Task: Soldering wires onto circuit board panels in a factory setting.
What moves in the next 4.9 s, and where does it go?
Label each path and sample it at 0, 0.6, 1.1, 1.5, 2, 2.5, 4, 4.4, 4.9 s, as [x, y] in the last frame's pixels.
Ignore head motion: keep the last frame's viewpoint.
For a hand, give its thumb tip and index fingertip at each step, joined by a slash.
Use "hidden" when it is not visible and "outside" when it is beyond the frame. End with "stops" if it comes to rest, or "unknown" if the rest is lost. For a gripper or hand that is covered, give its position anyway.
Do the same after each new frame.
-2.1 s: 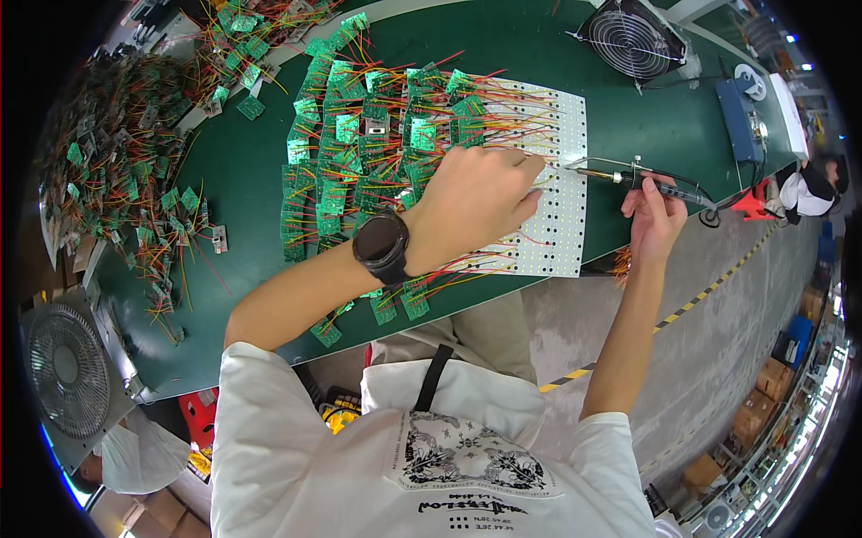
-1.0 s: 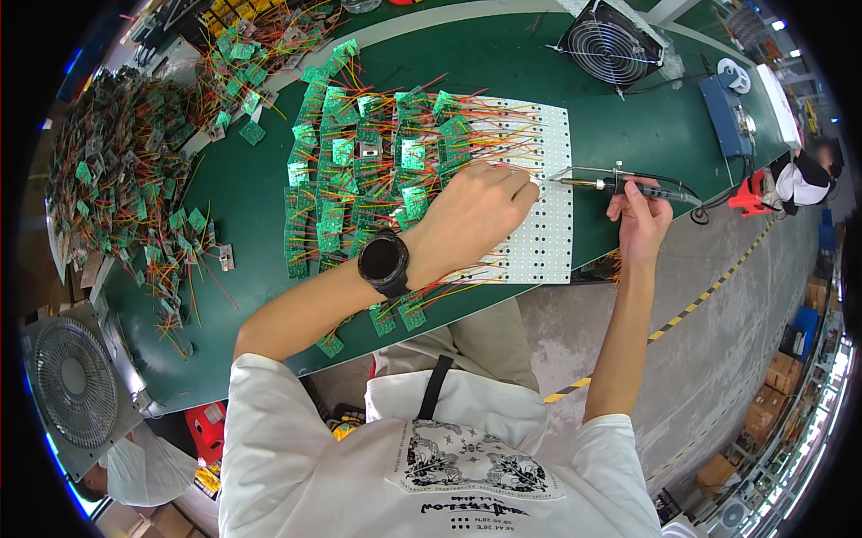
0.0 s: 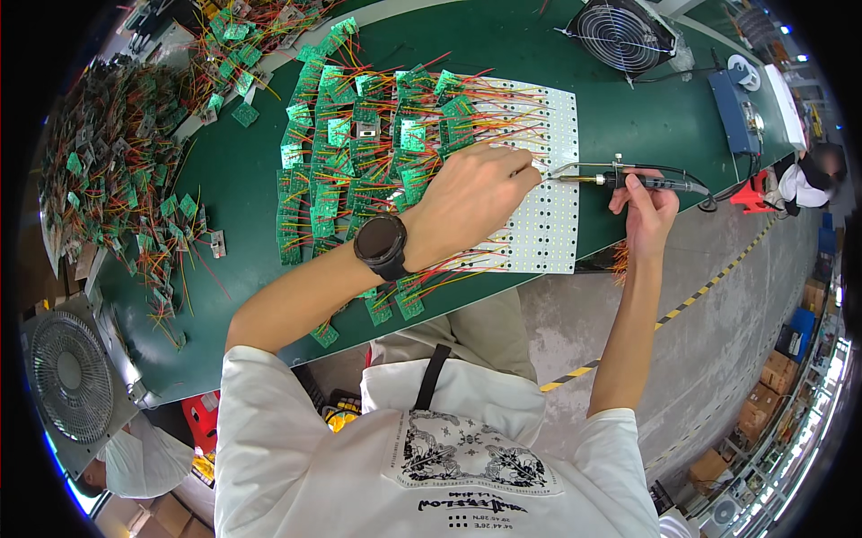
soldering iron with solder feeder: [640, 182] [643, 180] [631, 173] [638, 168] [634, 165] [640, 164] [646, 173] [647, 171] [644, 182]
small green circuit board with wires: hidden hidden hidden hidden [173, 280] [237, 311] hidden hidden [401, 202]
left hand: [517, 190]/[522, 182] [517, 189]/[524, 181] [522, 196]/[526, 180] [340, 216]/[339, 196] [172, 312]/[166, 311] [214, 336]/[206, 328] [530, 204]/[531, 199] [528, 188]/[519, 188] [522, 187]/[515, 186]
right hand: [633, 177]/[628, 168] [637, 176]/[632, 167] [634, 165]/[630, 160] [640, 163]/[633, 156] [640, 162]/[631, 150] [641, 163]/[633, 153] [646, 168]/[639, 160] [646, 168]/[638, 161] [638, 177]/[632, 168]

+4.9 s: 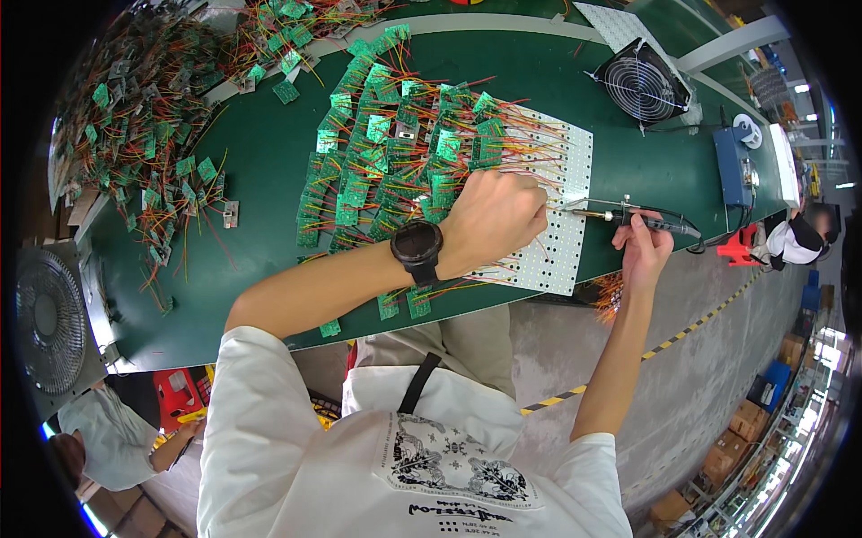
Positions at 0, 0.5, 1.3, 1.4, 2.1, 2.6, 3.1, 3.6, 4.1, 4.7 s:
left hand: [537, 210]/[530, 208] [536, 209]/[530, 207] [538, 207]/[531, 205] [538, 207]/[532, 205] [545, 261]/[545, 247] [540, 220]/[541, 215] [537, 218]/[536, 214] [536, 218]/[535, 214] [536, 216]/[532, 213] [393, 202]/[384, 192]

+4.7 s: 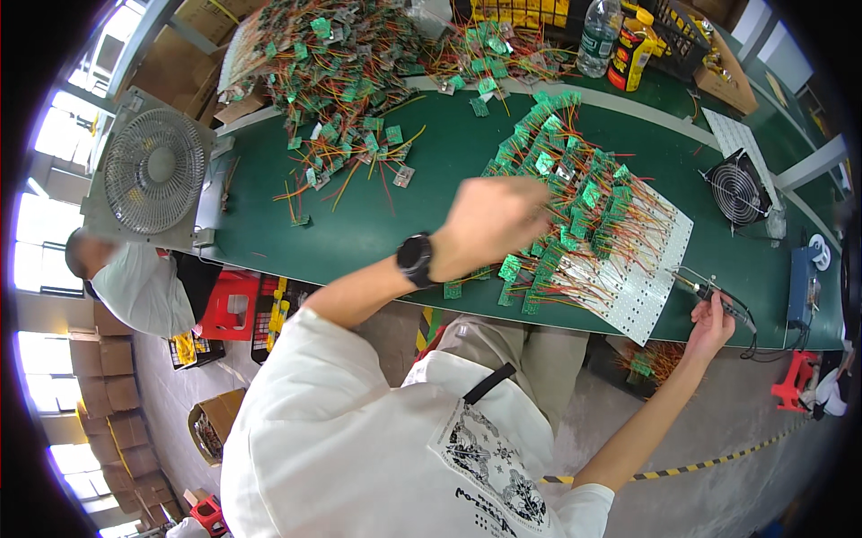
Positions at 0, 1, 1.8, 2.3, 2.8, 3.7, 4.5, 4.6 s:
small green circuit board with wires: [403, 176] [384, 243] [589, 255] hidden hidden hidden hidden hidden
left hand: [542, 214]/[538, 205] [381, 230]/[380, 227] [616, 270]/[615, 267] [630, 282]/[631, 278] [625, 278]/[628, 276] [624, 278]/[627, 277] [629, 304]/[636, 288] [620, 300]/[627, 289]
right hand: [719, 294]/[715, 288] [718, 290]/[715, 280] [716, 292]/[714, 286] [714, 300]/[714, 293] [705, 304]/[706, 294] stops

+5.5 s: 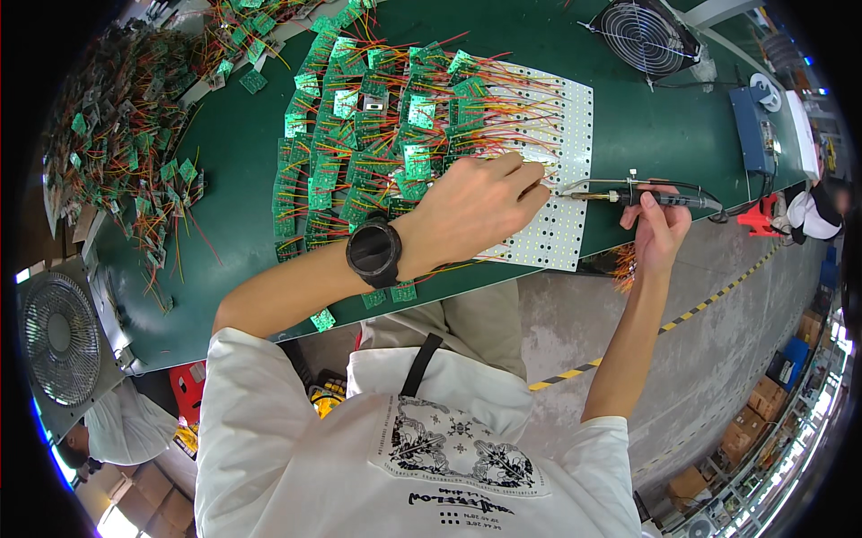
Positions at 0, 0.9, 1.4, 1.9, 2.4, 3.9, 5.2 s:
small green circuit board with wires: hidden hidden hidden hidden [209, 241] [451, 204] hidden
left hand: [513, 207]/[531, 190] [512, 207]/[532, 189] [524, 205]/[527, 191] [252, 183]/[238, 188] [215, 252]/[214, 239] [496, 204]/[495, 209] [520, 206]/[523, 201]
right hand: [649, 194]/[645, 181] [644, 195]/[643, 180] [650, 186]/[645, 175] [659, 180]/[651, 170] [658, 179]/[651, 166] [658, 182]/[651, 171] [647, 196]/[643, 184]

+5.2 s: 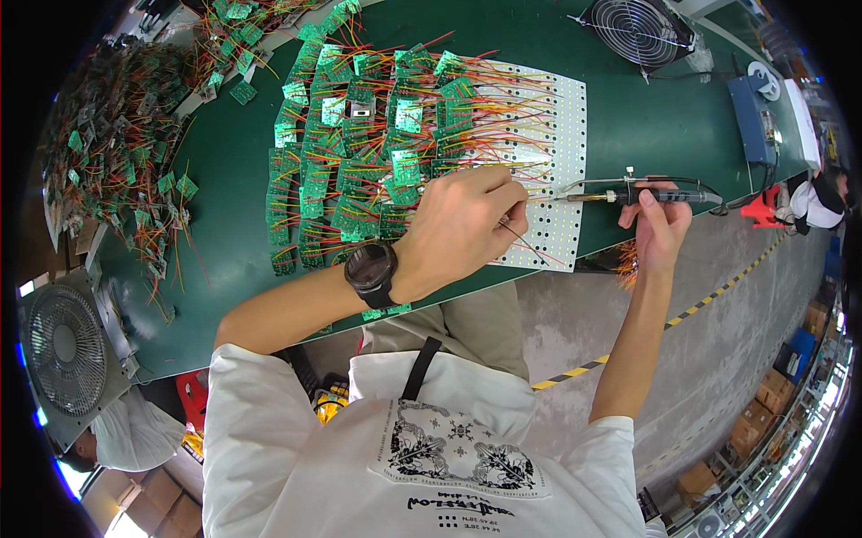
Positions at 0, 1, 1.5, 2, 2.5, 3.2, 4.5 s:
left hand: [514, 207]/[516, 203] [512, 209]/[511, 203] [515, 210]/[515, 202] [525, 271]/[524, 254] [519, 220]/[523, 210] [516, 217]/[517, 209] [519, 214]/[520, 203]

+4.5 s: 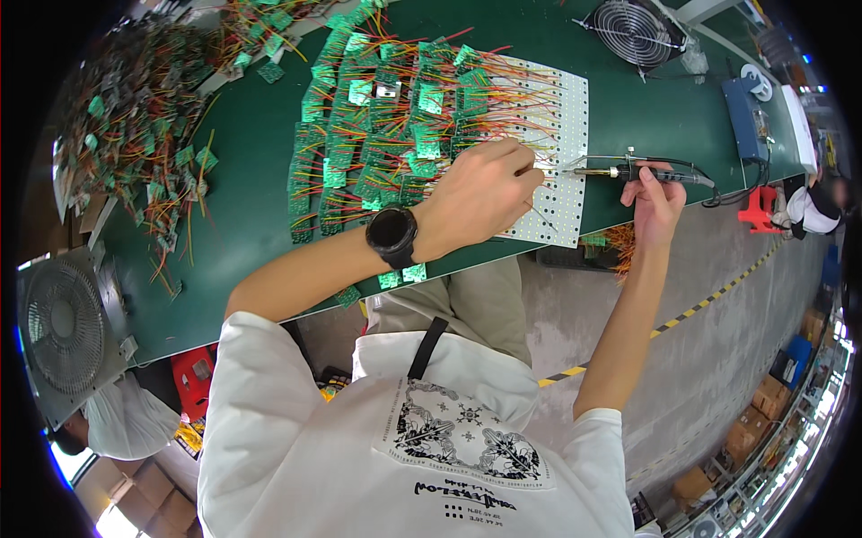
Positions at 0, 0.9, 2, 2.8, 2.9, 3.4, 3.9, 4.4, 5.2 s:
small green circuit board with wires: hidden hidden [248, 258] [230, 251] [230, 244] [240, 247] [236, 235] [236, 219] [247, 252]
left hand: [528, 192]/[528, 182] [210, 198]/[201, 200] [251, 260]/[248, 239] [232, 235]/[228, 224] [230, 231]/[228, 216] [227, 236]/[223, 231] [236, 242]/[227, 218] [235, 226]/[237, 216] [231, 219]/[245, 205]

